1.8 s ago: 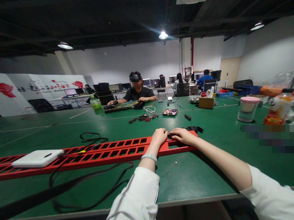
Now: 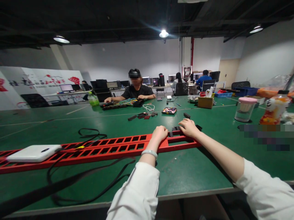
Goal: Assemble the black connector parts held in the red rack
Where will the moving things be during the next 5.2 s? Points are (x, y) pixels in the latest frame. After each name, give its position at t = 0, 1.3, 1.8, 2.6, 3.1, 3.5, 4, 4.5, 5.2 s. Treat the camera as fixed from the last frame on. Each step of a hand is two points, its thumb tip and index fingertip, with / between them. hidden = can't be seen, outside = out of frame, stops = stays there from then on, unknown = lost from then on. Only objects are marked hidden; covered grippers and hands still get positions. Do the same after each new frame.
small black connector part: hidden (177, 132) (178, 133) (175, 136) stops
left hand: (167, 130)/(166, 133) (172, 132)/(170, 136) (174, 134)/(170, 137) (174, 133)/(171, 137) (174, 134)/(172, 135) (176, 134)/(171, 136) stops
right hand: (180, 127)/(179, 126) (176, 135)/(172, 128) (176, 137)/(173, 130) (177, 138)/(173, 132) (176, 139)/(173, 133) stops

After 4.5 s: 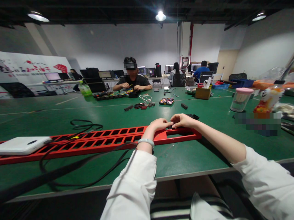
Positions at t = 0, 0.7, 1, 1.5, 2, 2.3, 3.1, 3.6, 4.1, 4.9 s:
right hand: (174, 128)/(171, 122) (174, 128)/(171, 122) (173, 129)/(171, 123) (174, 129)/(171, 125) (174, 126)/(171, 126) (176, 119)/(174, 118) (174, 121)/(173, 121) (177, 118)/(174, 116) (175, 122)/(177, 119) (177, 128)/(174, 122)

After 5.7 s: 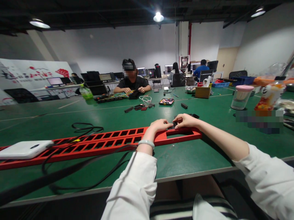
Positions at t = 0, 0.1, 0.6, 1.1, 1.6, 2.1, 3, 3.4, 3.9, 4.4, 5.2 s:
small black connector part: hidden hidden hidden hidden hidden hidden hidden hidden (173, 119) (175, 115) (179, 117)
right hand: (176, 129)/(173, 123) (176, 129)/(173, 124) (176, 130)/(173, 124) (176, 129)/(173, 126) (174, 127)/(173, 127) (175, 119)/(175, 120) (175, 121)/(173, 119) (175, 121)/(172, 121) (175, 122)/(173, 123) (177, 118)/(174, 119) (181, 121)/(177, 116)

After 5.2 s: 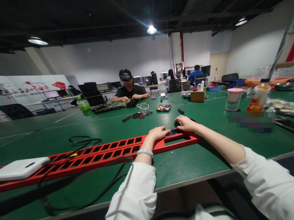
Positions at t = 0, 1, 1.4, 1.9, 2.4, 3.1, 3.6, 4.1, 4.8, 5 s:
small black connector part: (177, 123) (175, 129) (175, 130) (175, 130) (174, 130) (175, 131) hidden hidden hidden hidden
right hand: (178, 127)/(175, 122) (176, 134)/(174, 128) (176, 135)/(174, 129) (175, 135)/(174, 130) (175, 134)/(174, 132) (176, 125)/(174, 127) (175, 127)/(175, 127) (174, 128)/(173, 128) (177, 128)/(171, 124) (178, 128)/(174, 124)

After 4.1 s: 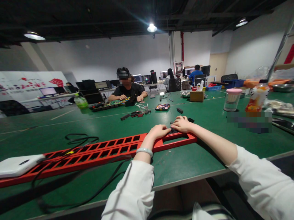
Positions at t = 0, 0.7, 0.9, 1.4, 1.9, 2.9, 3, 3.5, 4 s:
left hand: (171, 129)/(168, 132) (171, 129)/(167, 132) (171, 129)/(167, 132) (172, 129)/(171, 129) (175, 131)/(176, 127) (176, 133)/(176, 128) (176, 133)/(176, 128) (176, 132)/(174, 129) (175, 132)/(173, 129)
right hand: (172, 127)/(171, 127) (176, 127)/(170, 123) (177, 127)/(173, 123) (177, 132)/(176, 125) (178, 131)/(177, 124) (177, 132)/(176, 128) (177, 133)/(176, 128) (178, 132)/(175, 129) (179, 130)/(175, 129)

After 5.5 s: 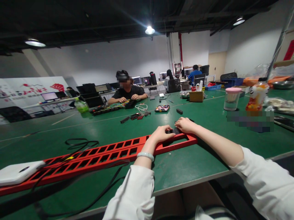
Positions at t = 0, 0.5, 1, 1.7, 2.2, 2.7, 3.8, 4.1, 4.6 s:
small black connector part: hidden hidden hidden hidden (177, 125) (176, 130) (167, 136) (169, 139) (167, 140)
left hand: (174, 135)/(173, 131) (173, 135)/(172, 131) (173, 135)/(172, 131) (173, 135)/(172, 132) (173, 135)/(172, 132) (173, 135)/(172, 132) (167, 143)/(169, 136) (165, 142)/(169, 136) (164, 143)/(169, 136)
right hand: (177, 127)/(176, 129) (176, 127)/(175, 129) (175, 126)/(175, 129) (176, 126)/(174, 127) (177, 123)/(175, 122) (177, 127)/(175, 129) (170, 139)/(166, 140) (169, 147)/(165, 141) (168, 150)/(164, 142)

